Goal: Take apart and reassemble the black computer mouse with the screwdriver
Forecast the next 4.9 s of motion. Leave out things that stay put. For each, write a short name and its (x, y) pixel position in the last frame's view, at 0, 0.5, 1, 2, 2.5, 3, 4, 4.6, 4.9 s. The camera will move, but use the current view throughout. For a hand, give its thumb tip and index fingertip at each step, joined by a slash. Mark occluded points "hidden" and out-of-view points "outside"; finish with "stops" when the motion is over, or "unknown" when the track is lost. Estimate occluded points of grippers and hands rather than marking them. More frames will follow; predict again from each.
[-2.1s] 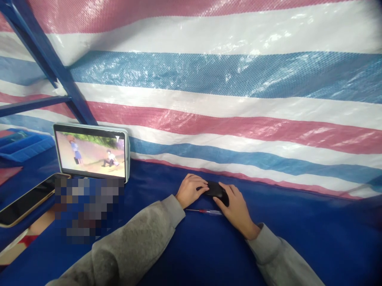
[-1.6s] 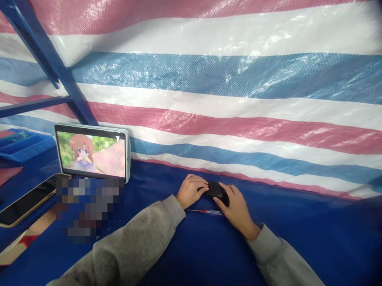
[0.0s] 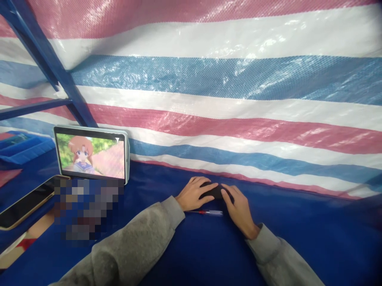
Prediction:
black computer mouse (body): (215, 192) (212, 190) (215, 191) (215, 191) (216, 192) (217, 193) (217, 194) (221, 195) (222, 197)
small screwdriver with red and clear handle: (205, 212) (207, 215) (225, 177) (227, 178) (227, 181) (229, 182) hidden hidden hidden
left hand: (214, 199)/(219, 185) (213, 195)/(216, 183) (214, 198)/(217, 186) (214, 198)/(217, 186) (214, 200)/(218, 187) (214, 201)/(219, 187) (215, 201)/(219, 187) (215, 202)/(223, 190) (217, 203)/(225, 192)
right hand: (225, 191)/(221, 186) (222, 217)/(219, 216) (225, 167)/(226, 171) (230, 171)/(229, 174) (225, 172)/(224, 172) (234, 177)/(225, 175) (232, 176)/(222, 169) (238, 175)/(226, 167) (241, 179)/(230, 171)

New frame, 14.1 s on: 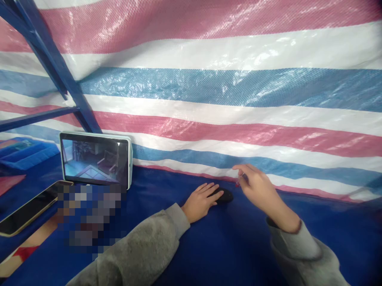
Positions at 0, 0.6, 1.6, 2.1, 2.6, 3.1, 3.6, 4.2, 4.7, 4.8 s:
black computer mouse (body): (222, 196) (223, 196) (222, 196) (222, 196) (217, 193) (214, 194) (214, 197) (215, 202) stops
small screwdriver with red and clear handle: (238, 183) (235, 185) (237, 184) (235, 189) (214, 219) (209, 221) stops
left hand: (217, 202)/(224, 193) (217, 203)/(225, 193) (217, 203)/(224, 193) (216, 202)/(224, 193) (211, 199)/(219, 186) (211, 191)/(215, 185) (210, 194)/(213, 188) (212, 209)/(215, 187) (206, 186)/(210, 183) (205, 186)/(208, 179)
right hand: (243, 177)/(233, 170) (237, 177)/(229, 174) (239, 180)/(230, 171) (239, 182)/(229, 176) (228, 219)/(216, 218) (219, 200)/(217, 183) (217, 201)/(217, 189) (218, 203)/(218, 189) (225, 193)/(225, 183) (226, 192)/(226, 182)

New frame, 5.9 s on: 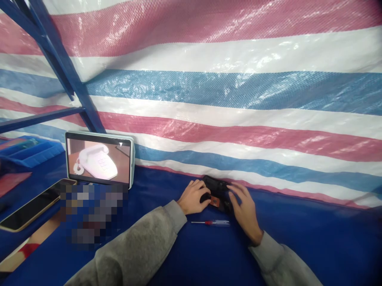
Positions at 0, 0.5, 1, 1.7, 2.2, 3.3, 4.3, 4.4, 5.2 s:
green and brown circuit board: (214, 202) (220, 193) (222, 191) (222, 192) (222, 193) (220, 193) (221, 192) (221, 192) (220, 198)
left hand: (211, 201)/(211, 195) (215, 195)/(217, 186) (214, 195)/(218, 185) (213, 195)/(219, 184) (215, 198)/(217, 186) (216, 199)/(217, 184) (214, 196)/(217, 182) (213, 195)/(217, 182) (214, 198)/(218, 191)
right hand: (233, 193)/(228, 187) (222, 200)/(222, 186) (225, 197)/(226, 187) (226, 198)/(227, 189) (228, 198)/(228, 206) (224, 200)/(225, 187) (225, 200)/(226, 188) (225, 200)/(227, 188) (229, 198)/(224, 203)

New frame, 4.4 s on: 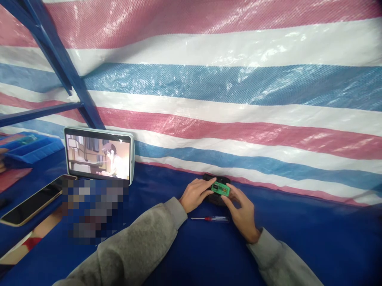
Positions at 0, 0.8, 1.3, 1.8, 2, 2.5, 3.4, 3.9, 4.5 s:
black mouse top shell: (217, 179) (217, 179) (217, 179) (217, 179) (217, 179) (218, 184) (222, 184) (219, 189) (218, 195)
green and brown circuit board: (221, 189) (220, 195) (217, 195) (215, 196) (215, 196) (216, 198) (216, 198) hidden hidden
left hand: (213, 192)/(217, 179) (214, 195)/(218, 188) (212, 196)/(213, 191) (211, 196)/(212, 191) (210, 197)/(212, 191) (213, 198)/(211, 193) (216, 196)/(211, 175) (217, 200)/(215, 180) (214, 206)/(217, 178)
right hand: (224, 197)/(226, 185) (229, 194)/(224, 199) (233, 193)/(226, 195) (233, 193)/(226, 195) (233, 193)/(226, 197) (227, 192)/(225, 187) (238, 181)/(238, 186) (224, 195)/(224, 180) (221, 203)/(216, 187)

